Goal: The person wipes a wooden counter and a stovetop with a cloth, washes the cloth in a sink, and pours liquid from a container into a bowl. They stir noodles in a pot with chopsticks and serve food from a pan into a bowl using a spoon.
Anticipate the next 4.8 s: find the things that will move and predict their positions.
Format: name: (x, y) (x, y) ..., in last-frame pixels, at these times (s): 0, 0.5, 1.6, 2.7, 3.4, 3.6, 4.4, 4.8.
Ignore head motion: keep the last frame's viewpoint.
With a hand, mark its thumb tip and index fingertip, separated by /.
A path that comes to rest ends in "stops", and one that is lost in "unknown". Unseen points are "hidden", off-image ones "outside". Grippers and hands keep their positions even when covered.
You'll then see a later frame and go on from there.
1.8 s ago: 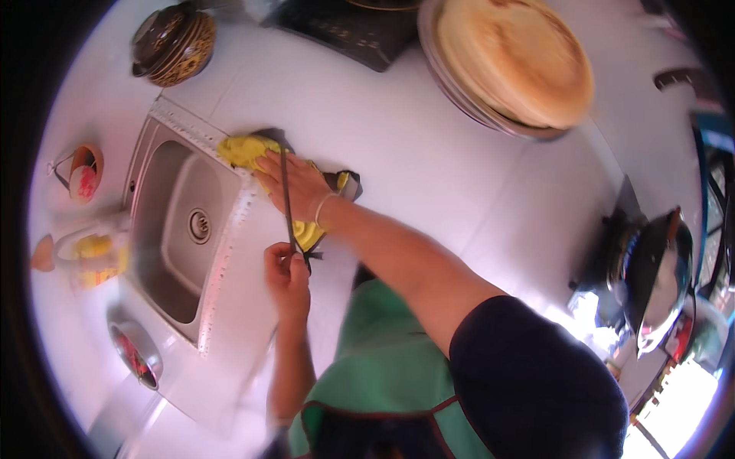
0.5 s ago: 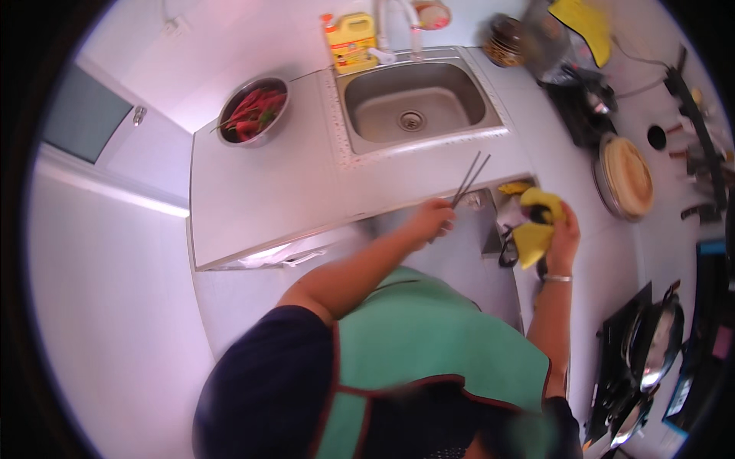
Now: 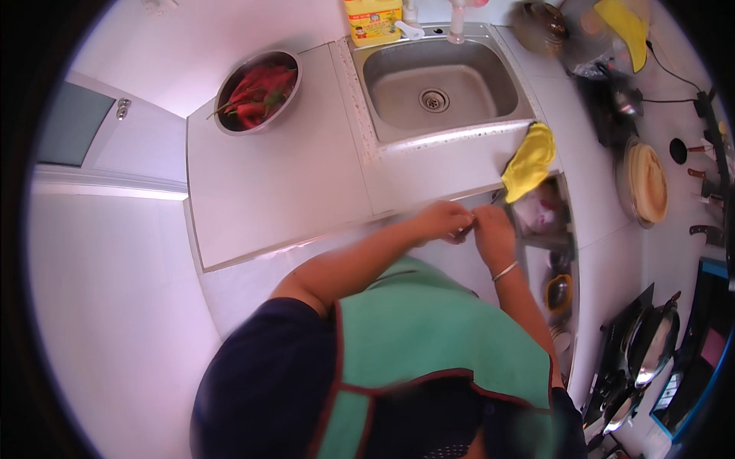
pair of dark chopsticks: (465, 227) (456, 234) (345, 201) (521, 286) (537, 286) (534, 286) (529, 289) (603, 234)
large steel basin: hidden hidden hidden hidden (542, 298) (540, 297) (538, 316) (606, 267)
left hand: (469, 219)/(471, 220) (397, 209)/(401, 211) (348, 189)/(357, 201) (528, 294)/(524, 294) (543, 291)/(538, 290) (539, 290)/(536, 290) (528, 299)/(527, 296) (603, 244)/(600, 242)
right hand: (479, 221)/(477, 213) (451, 225)/(452, 221) (332, 210)/(338, 208) (528, 323)/(530, 319) (542, 308)/(544, 306) (545, 312)/(547, 311) (540, 338)/(532, 332) (597, 293)/(596, 291)

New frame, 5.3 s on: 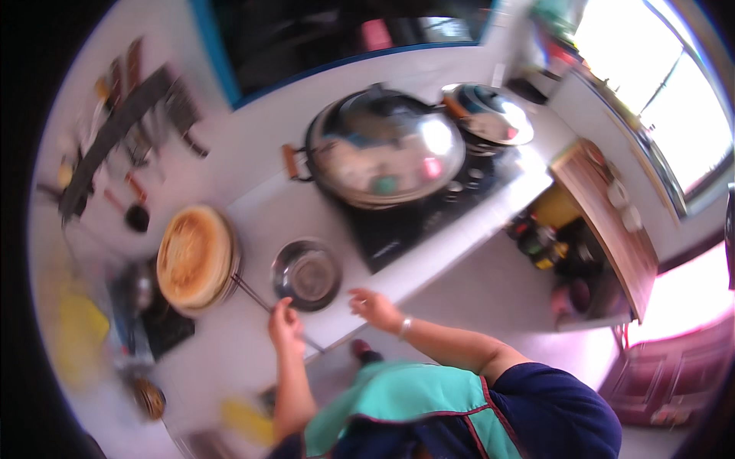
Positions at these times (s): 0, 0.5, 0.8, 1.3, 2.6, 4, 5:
pair of dark chopsticks: (276, 312) (538, 326) (585, 293) (630, 241) (631, 228) (616, 240) (618, 236)
small steel bowl: hidden hidden hidden hidden (660, 178) (622, 197) (603, 203)
left hand: (282, 302)/(289, 301) (528, 283)/(541, 285) (576, 290)/(582, 296) (613, 232)/(617, 242) (618, 194)/(612, 191) (626, 189)/(621, 194) (557, 249)/(555, 251)
right hand: (350, 305)/(350, 290) (542, 332)/(548, 321) (578, 311)/(585, 303) (622, 234)/(620, 234) (634, 228)/(632, 226) (620, 232)/(618, 232) (560, 252)/(556, 252)

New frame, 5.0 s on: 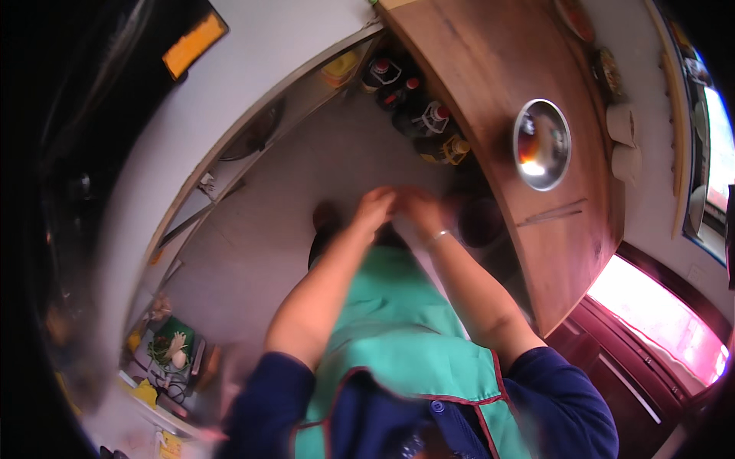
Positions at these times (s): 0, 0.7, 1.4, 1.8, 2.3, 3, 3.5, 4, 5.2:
large plastic bottle with green label: (425, 119) (407, 119) (383, 320) (402, 260) (408, 231) (457, 208) (455, 204) (448, 206) (405, 190)
red bottle cap: (442, 112) (454, 145) (472, 205) (529, 236) (567, 214) (553, 226) (568, 215) (575, 209) (551, 156)
left hand: (392, 192)/(395, 189) (394, 150)/(395, 145) (404, 231)/(407, 227) (409, 202)/(409, 193) (401, 166)/(398, 171) (350, 160)/(349, 177) (333, 164)/(334, 178) (318, 171)/(318, 181) (395, 122)/(382, 147)
right hand: (405, 193)/(399, 189) (415, 132)/(419, 127) (643, 368)/(615, 329) (586, 330)/(570, 293) (603, 243)/(624, 233) (542, 250)/(546, 206) (546, 238)/(546, 197) (546, 232)/(546, 196) (580, 184)/(578, 152)

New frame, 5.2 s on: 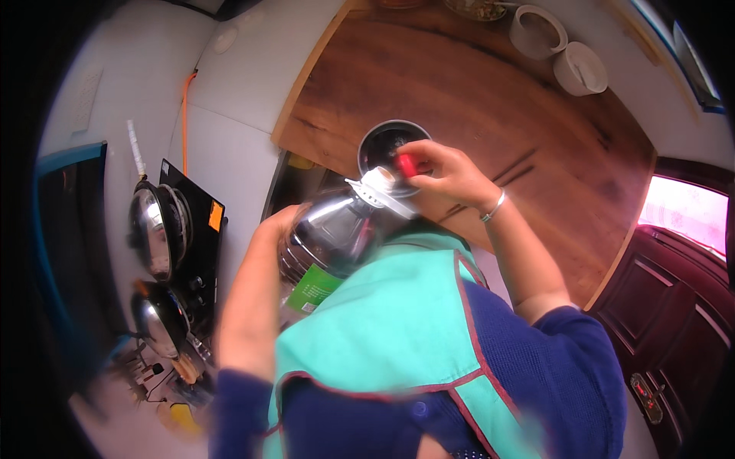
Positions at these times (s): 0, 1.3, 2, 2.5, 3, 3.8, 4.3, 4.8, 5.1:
small steel bowl: (393, 154) (393, 154) (393, 154) (393, 154) (393, 154) (404, 152) (419, 140) (480, 101) (493, 93)
large plastic bottle with green label: (331, 241) (336, 246) (344, 224) (394, 150) hidden hidden hidden hidden hidden
red bottle cap: (407, 165) (345, 248) hidden hidden hidden hidden hidden hidden hidden
left hand: (319, 201)/(327, 215) (316, 221)/(326, 219) (347, 243)/(352, 242) (380, 207)/(385, 204) (369, 217)/(376, 212) (340, 211)/(345, 199) (384, 182)/(379, 167) (463, 136)/(450, 123) (461, 147)/(449, 135)
right hand: (417, 181)/(404, 155) (344, 264)/(340, 230) (353, 228)/(357, 222) (403, 155)/(405, 145) (386, 225)/(382, 217) (436, 165)/(442, 155) (443, 161)/(441, 144) (495, 128)/(495, 114) (506, 120)/(505, 110)

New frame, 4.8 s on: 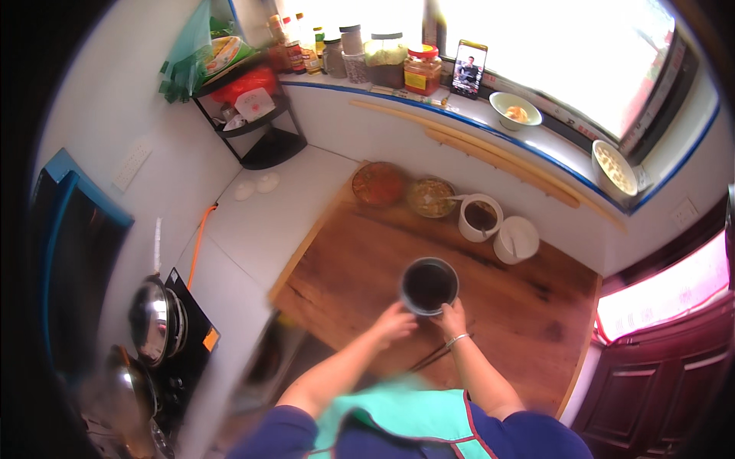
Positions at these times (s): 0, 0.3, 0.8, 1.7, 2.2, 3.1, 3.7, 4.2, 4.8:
pink mesh door curtain: (664, 287) (664, 287) (664, 287) (664, 287) (664, 287) (664, 287) (690, 187) (696, 172) (690, 156)
left hand: (412, 315)/(405, 304) (411, 324)/(404, 313) (339, 411)/(352, 411) outside outside/(582, 456) (665, 317)/(664, 313) (679, 223)/(673, 213) (679, 178)/(671, 169) (674, 173)/(665, 163)
right hand: (443, 305)/(444, 293) (452, 297)/(452, 289) (375, 406)/(368, 395) outside outside/(596, 456) (684, 325)/(677, 316) (689, 217)/(680, 206) (681, 158)/(678, 149) (679, 154)/(677, 144)

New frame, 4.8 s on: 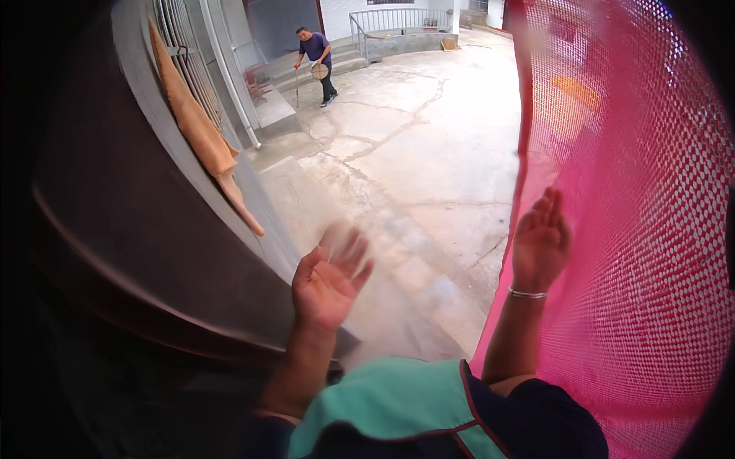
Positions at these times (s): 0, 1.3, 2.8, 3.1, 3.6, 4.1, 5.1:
pink mesh door curtain: (609, 229) (482, 225) hidden hidden hidden hidden hidden
left hand: (317, 250)/(338, 224) (239, 337)/(255, 307) (103, 425)/(101, 417) (89, 396)/(88, 388) (80, 361)/(79, 355) (89, 338)/(90, 334) (112, 308)/(113, 305)
right hand: (564, 221)/(562, 190) (436, 261)/(425, 242) (105, 391)/(105, 392) (97, 375)/(96, 374) (83, 337)/(83, 339) (91, 324)/(92, 325) (118, 283)/(119, 281)

